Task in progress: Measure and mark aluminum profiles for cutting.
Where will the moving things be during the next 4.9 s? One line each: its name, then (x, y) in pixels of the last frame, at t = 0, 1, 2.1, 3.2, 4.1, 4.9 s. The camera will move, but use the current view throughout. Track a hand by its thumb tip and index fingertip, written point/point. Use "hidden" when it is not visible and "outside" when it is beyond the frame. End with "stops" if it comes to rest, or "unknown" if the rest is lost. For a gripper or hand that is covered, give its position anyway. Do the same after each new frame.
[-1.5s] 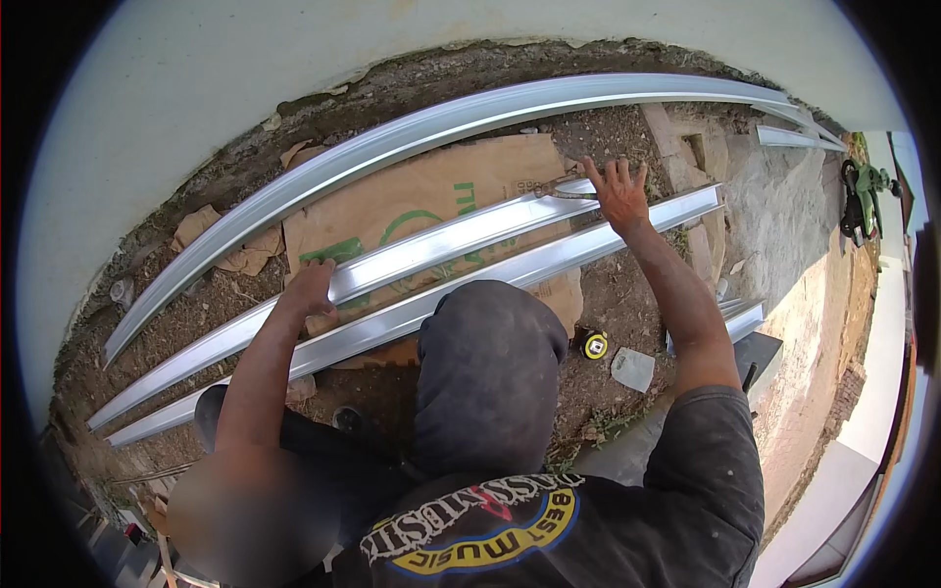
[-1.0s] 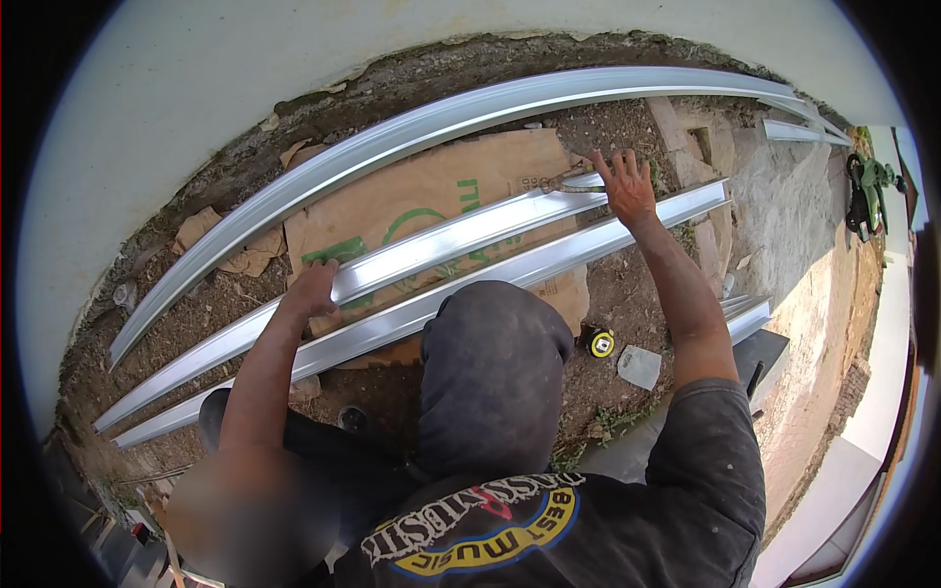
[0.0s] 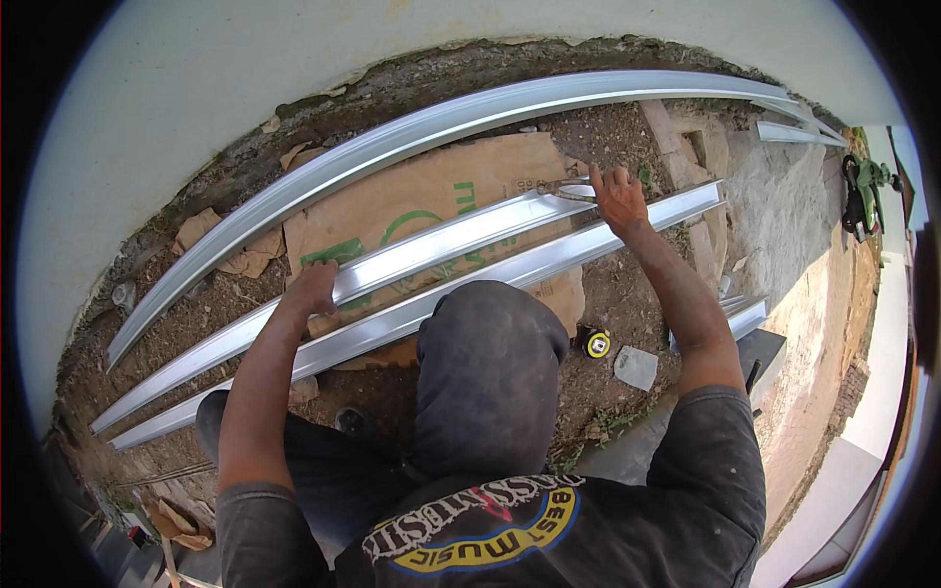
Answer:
steel end-cutting pincers: (573, 190) (560, 192) (583, 180) (548, 269) (542, 253) (528, 257)
left hand: (331, 314)/(332, 272) (331, 316)/(332, 272) (332, 316)/(333, 270) (332, 294)/(320, 280) (312, 289)/(310, 277) (321, 304)/(315, 289)
right hand: (606, 194)/(598, 167) (593, 187)/(579, 167) (613, 183)/(597, 157) (543, 293)/(541, 276) (522, 273)/(525, 263) (511, 266)/(539, 251)

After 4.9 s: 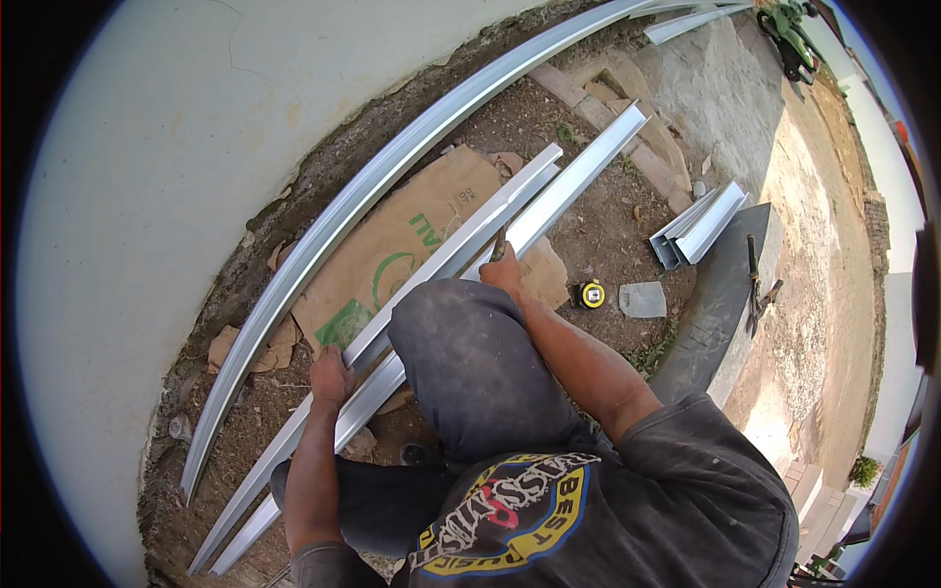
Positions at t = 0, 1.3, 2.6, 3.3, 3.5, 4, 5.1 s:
long silver aluminum channel profile: (368, 340) (349, 340) (353, 332) (347, 328) (347, 325) (351, 325) (269, 285)
steel end-cutting pincers: (498, 251) (491, 247) (495, 234) (501, 235) (490, 237) (484, 235) (467, 153)
left hand: (347, 366)/(338, 355) (339, 379)/(340, 361) (347, 364)/(342, 342) (329, 364)/(329, 345) (333, 363)/(333, 338) (339, 361)/(334, 333) (249, 326)/(245, 305)
right hand: (487, 266)/(506, 242) (477, 242)/(479, 249) (480, 266)/(502, 244) (497, 265)/(513, 233) (482, 267)/(501, 233) (472, 264)/(495, 231) (469, 195)/(484, 149)

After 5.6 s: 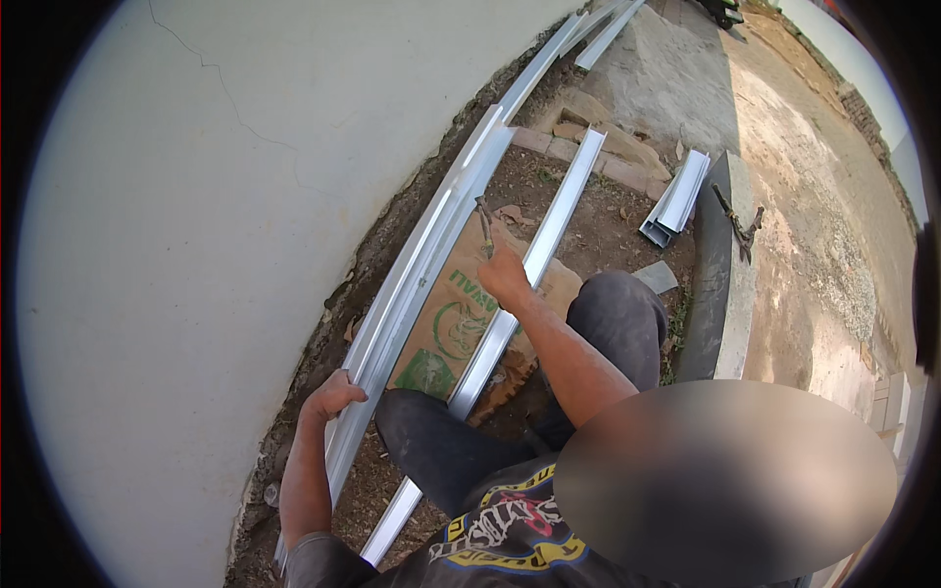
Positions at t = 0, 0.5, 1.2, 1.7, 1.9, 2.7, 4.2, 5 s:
long silver aluminum channel profile: (370, 357) (411, 381) (415, 382) (416, 383) (407, 385) stops
steel end-cutting pincers: (487, 234) (517, 252) (517, 259) (520, 260) (521, 270) (502, 286) (516, 266) (508, 262)
left hand: (365, 398)/(365, 383) (402, 415)/(400, 398) (405, 417)/(403, 398) (404, 420)/(403, 405) (393, 419)/(401, 411) (405, 423)/(400, 407) (390, 420)/(397, 412) (401, 425)/(397, 415)
right hand: (485, 264)/(495, 225) (505, 280)/(525, 246) (511, 288)/(527, 254) (512, 294)/(528, 267) (516, 297)/(524, 276) (496, 318)/(513, 282) (512, 296)/(522, 257) (503, 285)/(511, 256)

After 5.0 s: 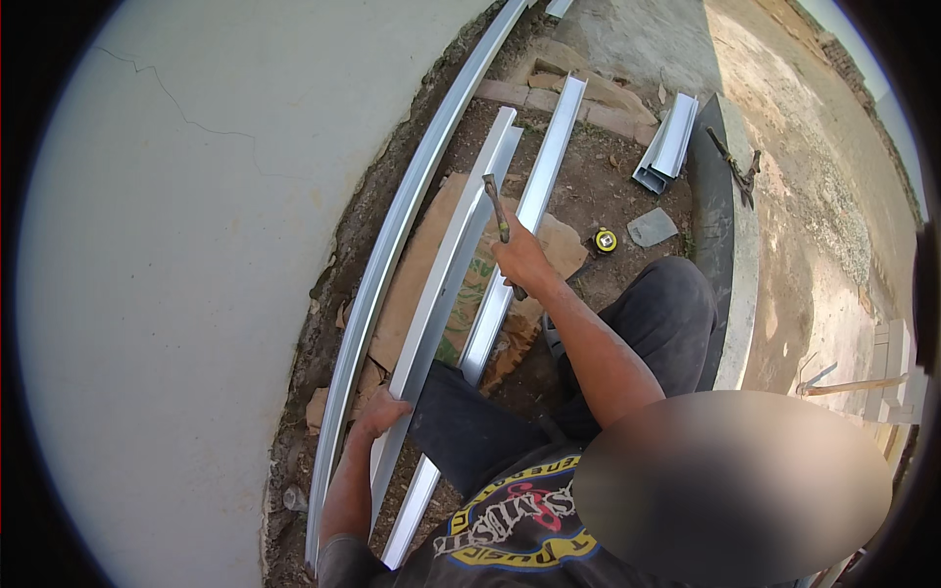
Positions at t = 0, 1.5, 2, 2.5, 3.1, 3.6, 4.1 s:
long silver aluminum channel profile: (412, 367) (426, 360) (415, 355) (428, 377) (414, 372) stops
steel end-cutting pincers: (501, 222) (532, 225) (518, 267) (516, 260) (513, 272) (486, 300) (488, 291)
left hand: (409, 409)/(403, 398) (417, 402)/(405, 384) (403, 385)/(418, 373) (409, 356)/(449, 365) (418, 383)/(428, 366) (430, 377)/(430, 364) (432, 371)/(424, 361)
right hand: (500, 247)/(504, 215) (547, 252)/(551, 254) (499, 261)/(503, 276) (492, 249)/(499, 243) (511, 289)/(509, 288) (486, 329)/(489, 292) (501, 317)/(491, 277)

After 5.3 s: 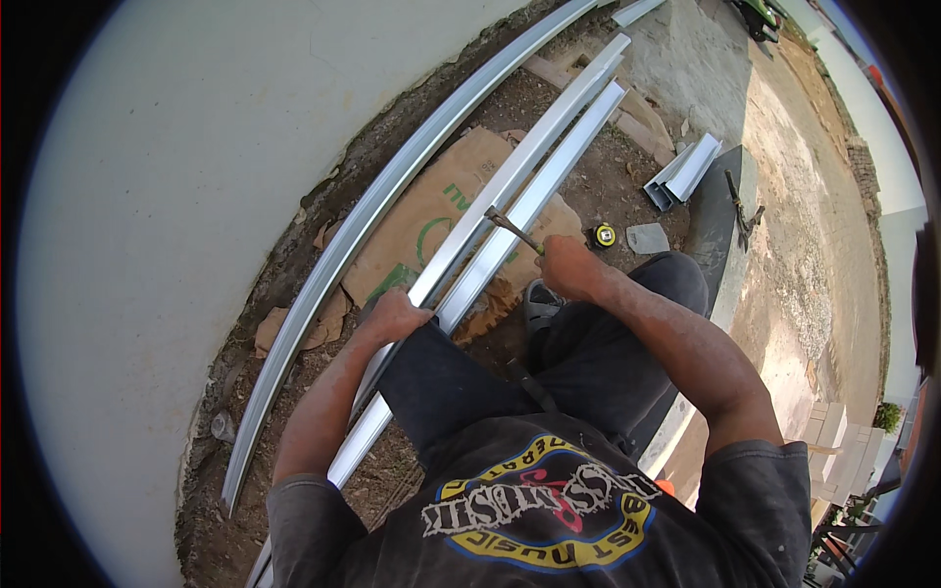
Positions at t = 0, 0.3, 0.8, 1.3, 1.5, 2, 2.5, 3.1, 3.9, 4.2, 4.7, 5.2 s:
long silver aluminum channel profile: (419, 298) (432, 295) (417, 296) (416, 297) (415, 298) (422, 295) (419, 295) (415, 295) (419, 292) (408, 296) (411, 296) (403, 285)
steel end-cutting pincers: (522, 237) (538, 237) (524, 237) (528, 230) (527, 228) (535, 227) (532, 229) (509, 243) (521, 242) (516, 252) (524, 255) (698, 201)
left hand: (431, 313)/(407, 295) (432, 311)/(411, 295) (426, 314)/(410, 298) (422, 314)/(403, 311) (422, 312)/(402, 309) (421, 308)/(410, 293) (424, 311)/(410, 299) (421, 313)/(405, 303) (424, 312)/(410, 296) (414, 310)/(404, 303) (414, 312)/(406, 294) (396, 306)/(402, 304)
right hand: (537, 263)/(554, 259) (563, 262)/(582, 268) (533, 263)/(540, 251) (534, 251)/(537, 230) (534, 250)/(537, 228) (548, 251)/(563, 250) (541, 257)/(548, 246) (520, 265)/(517, 242) (536, 267)/(556, 263) (524, 273)/(531, 263) (535, 282)/(532, 268) (658, 217)/(676, 169)

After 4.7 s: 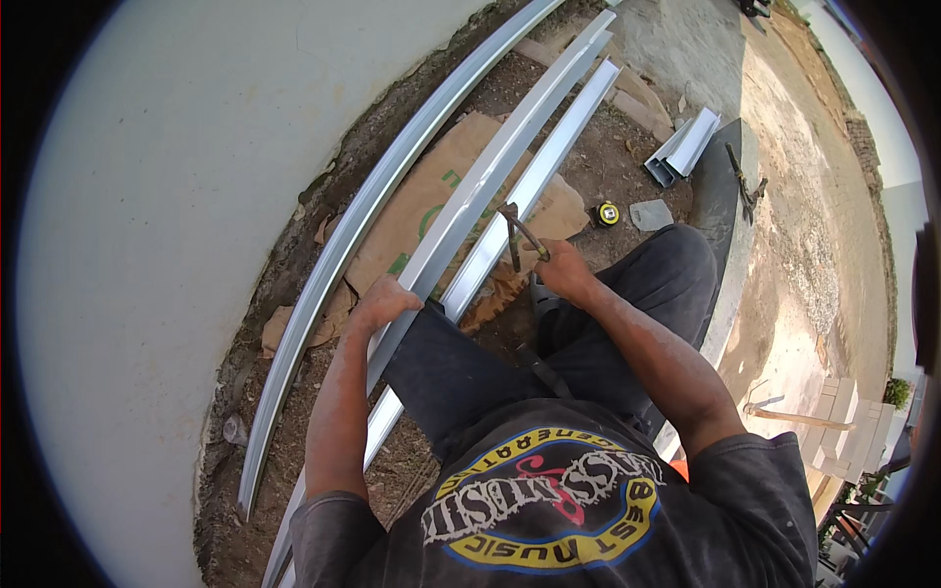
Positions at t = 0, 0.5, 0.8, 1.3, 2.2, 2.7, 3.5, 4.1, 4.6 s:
steel end-cutting pincers: (522, 238) (694, 167) (637, 145) (517, 248) (493, 234) (494, 241) (475, 252) (476, 249) (468, 260)
left hand: (415, 304)/(407, 287) (397, 300)/(404, 297) (410, 306)/(382, 282) (402, 319)/(395, 295) (409, 317)/(396, 291) (391, 319)/(390, 301) stops
right hand: (535, 264)/(532, 250) (654, 185)/(669, 136) (624, 146)/(609, 127) (529, 270)/(524, 252) (489, 259)/(506, 231) (502, 272)/(509, 262) (476, 284)/(492, 266) (478, 278)/(489, 258) (466, 291)/(482, 273)

